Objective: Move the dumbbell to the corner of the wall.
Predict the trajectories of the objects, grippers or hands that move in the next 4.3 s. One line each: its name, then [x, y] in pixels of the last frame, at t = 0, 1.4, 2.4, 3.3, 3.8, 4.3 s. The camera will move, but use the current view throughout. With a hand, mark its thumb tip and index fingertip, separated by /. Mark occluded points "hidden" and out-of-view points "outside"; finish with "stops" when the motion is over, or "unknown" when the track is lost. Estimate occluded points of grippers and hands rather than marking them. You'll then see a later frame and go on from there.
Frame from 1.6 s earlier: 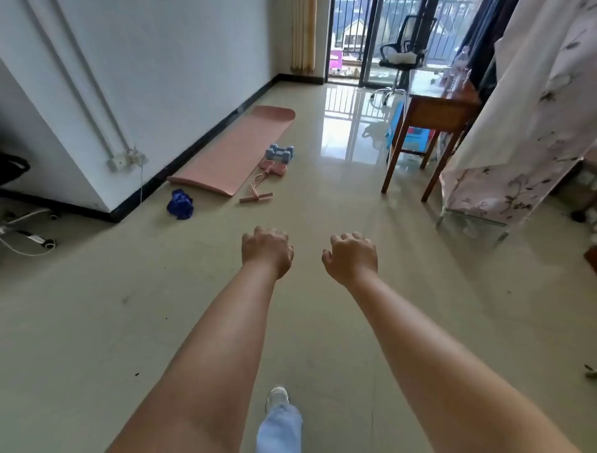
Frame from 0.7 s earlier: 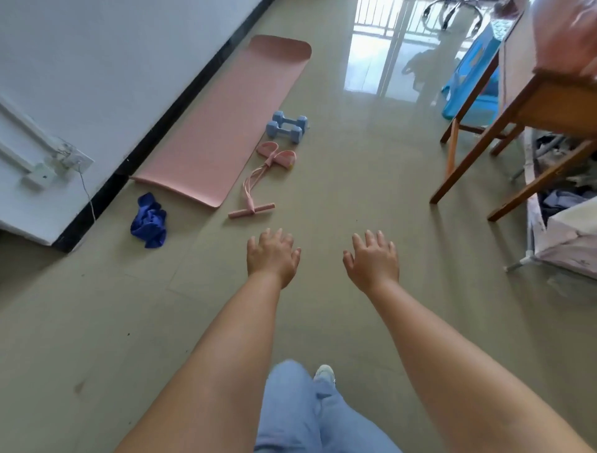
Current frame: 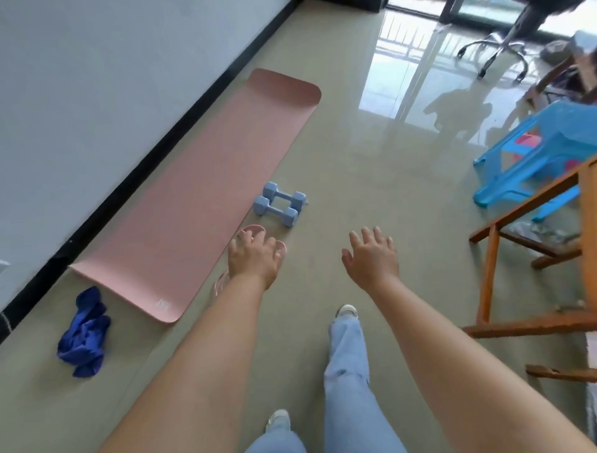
light blue dumbbell: [275, 211] [275, 211] [280, 161] [358, 14] outside outside
light blue dumbbell: [285, 196] [285, 196] [300, 140] [407, 5] outside outside
left hand: [278, 247]/[270, 242] [274, 202]/[271, 210] [279, 159]/[274, 164] [361, 11]/[351, 13] outside outside
right hand: [345, 247]/[353, 228] [280, 190]/[285, 188] [298, 145]/[299, 141] [402, 10]/[406, 2] outside outside

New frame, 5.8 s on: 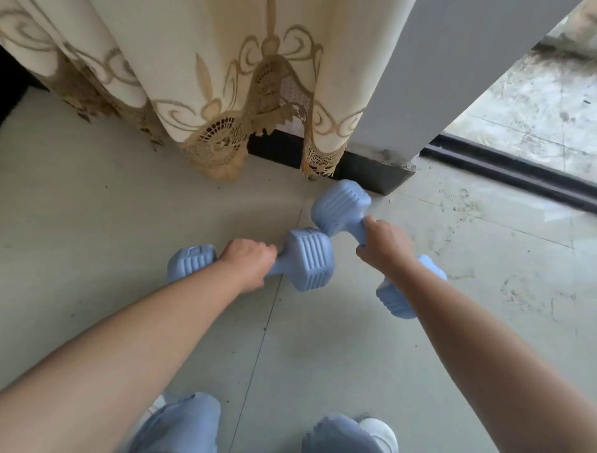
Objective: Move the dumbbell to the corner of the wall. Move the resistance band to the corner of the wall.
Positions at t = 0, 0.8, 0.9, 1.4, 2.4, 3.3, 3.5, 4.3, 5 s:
light blue dumbbell: [254, 264] [247, 271] [248, 271] [291, 262] [311, 245] [307, 279] [307, 279] hidden hidden
light blue dumbbell: [375, 247] [332, 189] [332, 190] [331, 192] [331, 192] [331, 192] [331, 192] hidden hidden
left hand: [258, 268]/[263, 250] [249, 263]/[253, 255] [251, 266]/[254, 255] [296, 261]/[297, 249] [320, 254]/[324, 231] unknown
right hand: [367, 241]/[366, 230] [325, 193]/[319, 181] [324, 192]/[319, 179] [369, 249]/[361, 250] [371, 250]/[381, 238] unknown

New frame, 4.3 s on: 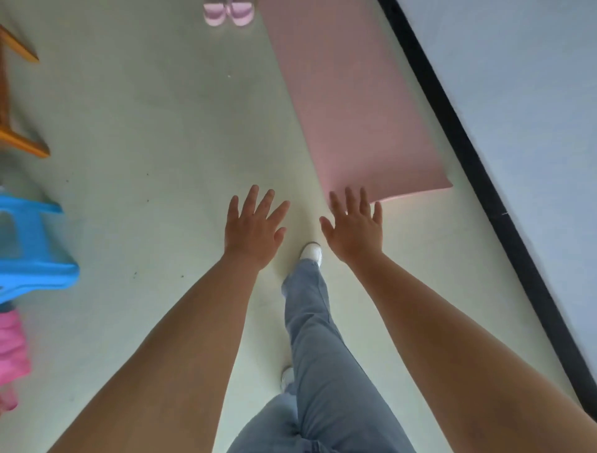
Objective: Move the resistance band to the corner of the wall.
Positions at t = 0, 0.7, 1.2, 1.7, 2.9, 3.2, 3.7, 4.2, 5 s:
pink pedal resistance band: [229, 7] [229, 7] [229, 7] [229, 7] [237, 4] [242, 15] outside outside [226, 18]
left hand: [284, 221]/[286, 190] outside outside outside outside outside outside outside outside
right hand: [323, 215]/[334, 187] outside outside outside outside outside/[237, 4] outside outside outside

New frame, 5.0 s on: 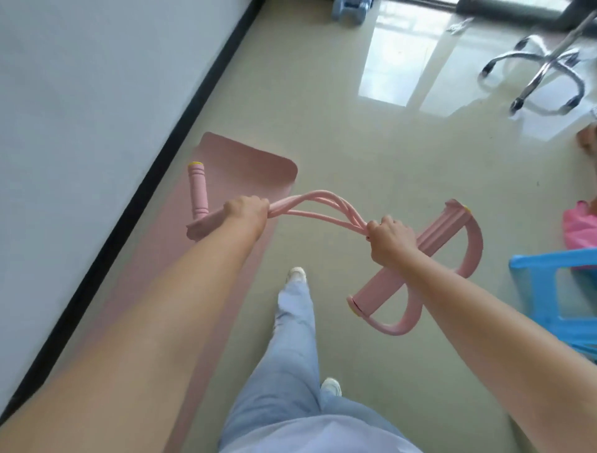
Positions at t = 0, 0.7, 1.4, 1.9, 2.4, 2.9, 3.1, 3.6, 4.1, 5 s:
pink pedal resistance band: [320, 205] [354, 6] outside outside outside [320, 19] [320, 21] [322, 20] [320, 21] [317, 11]
left hand: [248, 215]/[256, 201] outside outside outside outside [314, 4]/[316, 10] [311, 11]/[312, 10] [315, 5]/[313, 7] [314, 5]/[310, 9] [308, 4]/[306, 8]
right hand: [379, 237]/[373, 228] [394, 6]/[390, 9] outside outside outside [325, 18]/[328, 18] [329, 21]/[333, 21] [325, 25]/[329, 24] [325, 20]/[329, 23] [321, 8]/[325, 10]

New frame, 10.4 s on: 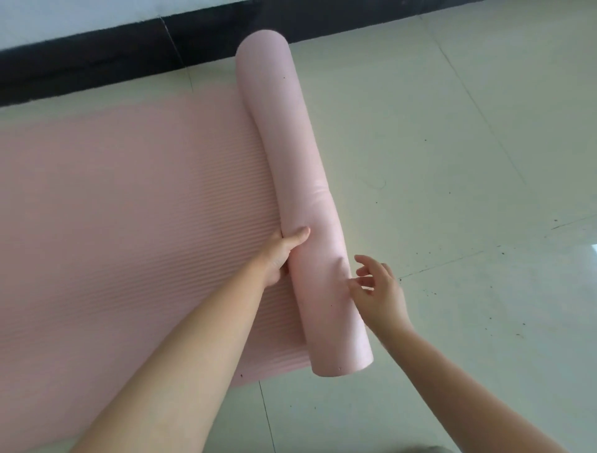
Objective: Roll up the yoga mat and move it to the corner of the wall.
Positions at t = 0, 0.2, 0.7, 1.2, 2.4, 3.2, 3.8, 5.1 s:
pink yoga mat: [196, 234] [181, 240] [132, 254] [74, 274] [6, 292] outside outside outside
left hand: [311, 231]/[309, 230] [294, 239]/[261, 219] [267, 248]/[244, 236] [177, 282]/[187, 238] [153, 330]/[176, 246] [118, 316]/[116, 270] [102, 320]/[98, 273] outside
right hand: [352, 279]/[351, 255] [329, 277]/[339, 257] [302, 280]/[286, 273] [238, 321]/[235, 293] [213, 325]/[209, 326] [141, 327]/[162, 313] [117, 340]/[152, 306] outside

